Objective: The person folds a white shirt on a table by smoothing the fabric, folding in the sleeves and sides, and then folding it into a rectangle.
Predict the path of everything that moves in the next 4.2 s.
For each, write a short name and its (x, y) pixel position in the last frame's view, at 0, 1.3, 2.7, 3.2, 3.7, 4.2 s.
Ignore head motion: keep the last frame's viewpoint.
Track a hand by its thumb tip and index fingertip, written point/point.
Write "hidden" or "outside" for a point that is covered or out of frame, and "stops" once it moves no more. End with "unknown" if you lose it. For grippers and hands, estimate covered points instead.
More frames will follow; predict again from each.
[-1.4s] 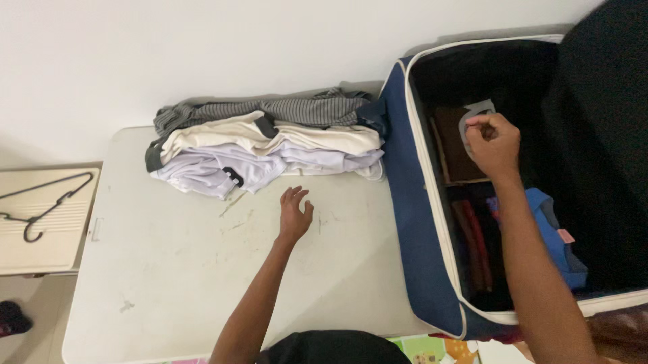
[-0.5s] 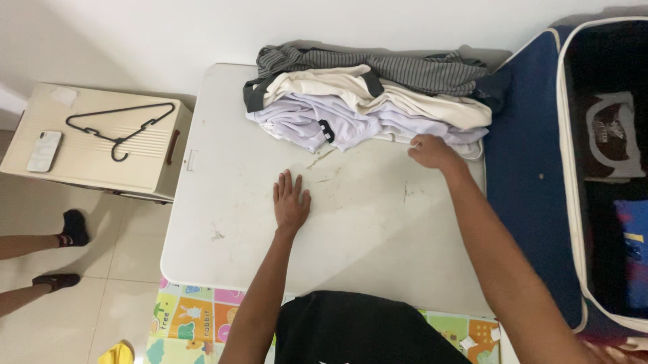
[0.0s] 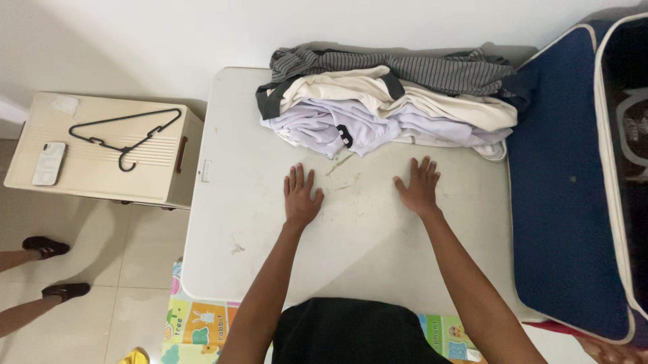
white polo shirt: (370, 127) (354, 120) (353, 128) (349, 133) (363, 117) (374, 130)
left hand: (320, 190)/(312, 170) (326, 166)/(325, 143) (308, 108)/(303, 103) (285, 102)/(278, 96) (257, 33)/(249, 29) (263, 64)/(253, 56)
right hand: (396, 180)/(416, 159) (373, 139)/(385, 130) (435, 118)/(446, 104) (473, 100)/(481, 99) (530, 78)/(538, 76) (491, 120)/(503, 114)

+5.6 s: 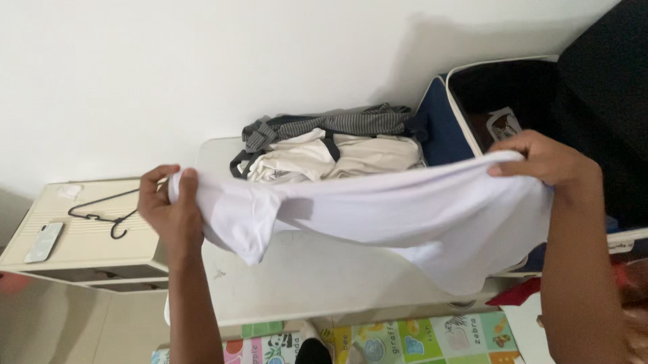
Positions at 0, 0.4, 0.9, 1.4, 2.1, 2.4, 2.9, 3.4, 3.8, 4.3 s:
white polo shirt: (375, 210) (342, 205) (363, 226) (350, 212) (345, 225) (344, 226) (344, 238) (345, 237) (341, 232) (344, 226)
cream polo shirt with dark trim: (332, 157) (332, 157) (332, 157) (332, 157) (332, 157) (332, 157) (332, 157) (332, 157) (332, 157) (312, 70)
left hand: (188, 172)/(174, 167) (229, 175)/(220, 153) (243, 175)/(241, 157) (288, 243)/(276, 226) (273, 255)/(267, 258) (301, 245)/(299, 226) (304, 260)/(298, 249) (306, 230)/(298, 211) (291, 186)/(288, 175) (292, 180)/(284, 155)
right hand: (488, 175)/(487, 168) (441, 157)/(443, 148) (443, 149)/(443, 142) (386, 231)/(397, 217) (376, 275)/(380, 273) (362, 249)/(374, 235) (366, 259)/(378, 250) (369, 225)/(381, 207) (380, 187)/(385, 175) (373, 168)/(380, 151)

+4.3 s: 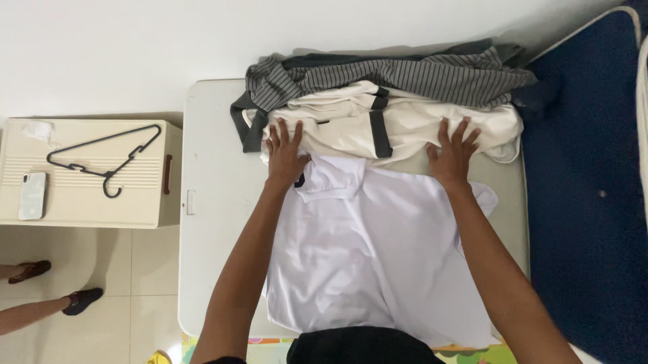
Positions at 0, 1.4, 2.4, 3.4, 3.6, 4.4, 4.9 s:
cream polo shirt with dark trim: (380, 126) (377, 125) (389, 104) (434, 69) (425, 72) (383, 86) (387, 85)
gray striped shirt: (390, 75) (390, 75) (390, 75) (390, 75) (390, 75) (394, 133) (392, 128)
left hand: (310, 160)/(299, 123) (304, 164)/(301, 143) (291, 115)/(300, 94) unknown
right hand: (428, 147)/(444, 121) (431, 154)/(445, 134) (474, 110)/(489, 93) (376, 137)/(423, 93) (421, 127)/(452, 100) (427, 138)/(453, 76) (448, 130)/(463, 82)

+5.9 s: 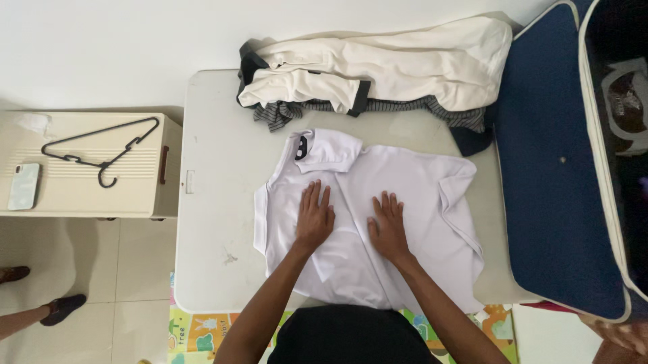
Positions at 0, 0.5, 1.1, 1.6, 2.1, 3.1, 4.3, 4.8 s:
white polo shirt: (367, 222) (361, 230) (360, 233) (356, 232) (354, 226) (357, 218) stops
left hand: (331, 207)/(328, 187) (298, 225)/(292, 207) (289, 229)/(280, 210) (294, 219)/(289, 205) (320, 202)/(323, 192) (304, 183)/(298, 162) (293, 168)/(292, 160) (270, 174)/(261, 171)
right hand: (372, 218)/(377, 197) (427, 209)/(449, 193) (423, 213)/(444, 198) (418, 194)/(440, 180) (401, 184)/(418, 167) (428, 183)/(445, 174) (375, 168)/(374, 160) (317, 162)/(310, 156)

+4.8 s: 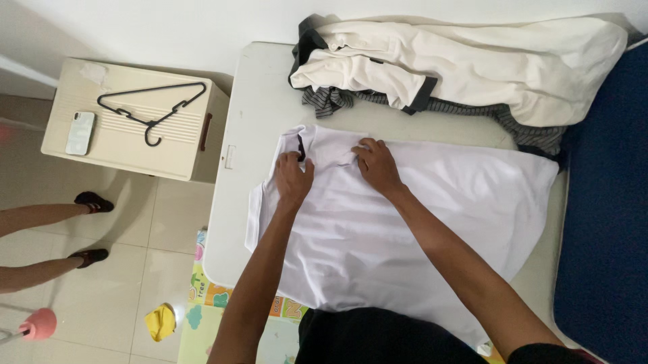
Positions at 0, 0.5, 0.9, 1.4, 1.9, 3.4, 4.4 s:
left hand: (308, 161)/(299, 156) (312, 127)/(297, 109) (314, 164)/(294, 141) (312, 162)/(293, 140) (333, 165)/(313, 143) (332, 157)/(315, 133) (310, 221)/(304, 200)
right hand: (360, 158)/(354, 150) (366, 127)/(388, 96) (346, 173)/(357, 147) (445, 183)/(467, 166) (475, 189)/(497, 175) (484, 180)/(523, 175) (450, 228)/(470, 215)

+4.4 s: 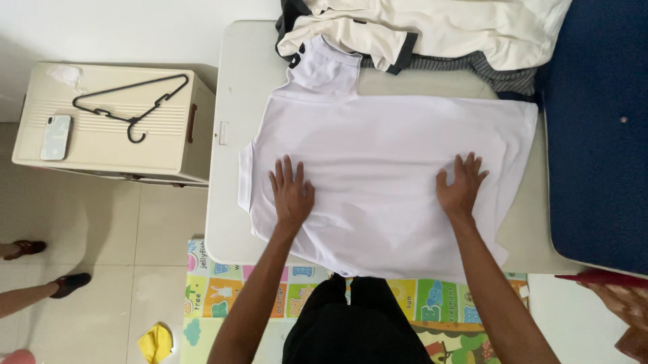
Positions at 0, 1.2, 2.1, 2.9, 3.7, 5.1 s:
white polo shirt: (380, 184) (385, 178) (397, 193) (397, 197) (395, 189) (392, 178)
left hand: (307, 183)/(299, 163) (386, 233)/(380, 212) (384, 242)/(373, 220) (381, 247)/(370, 224) (379, 248)/(366, 224) (309, 198)/(301, 179)
right hand: (441, 171)/(458, 156) (492, 190)/(500, 193) (530, 239)/(559, 218) (515, 266)/(533, 251) (473, 210)/(498, 189) (436, 181)/(459, 163)

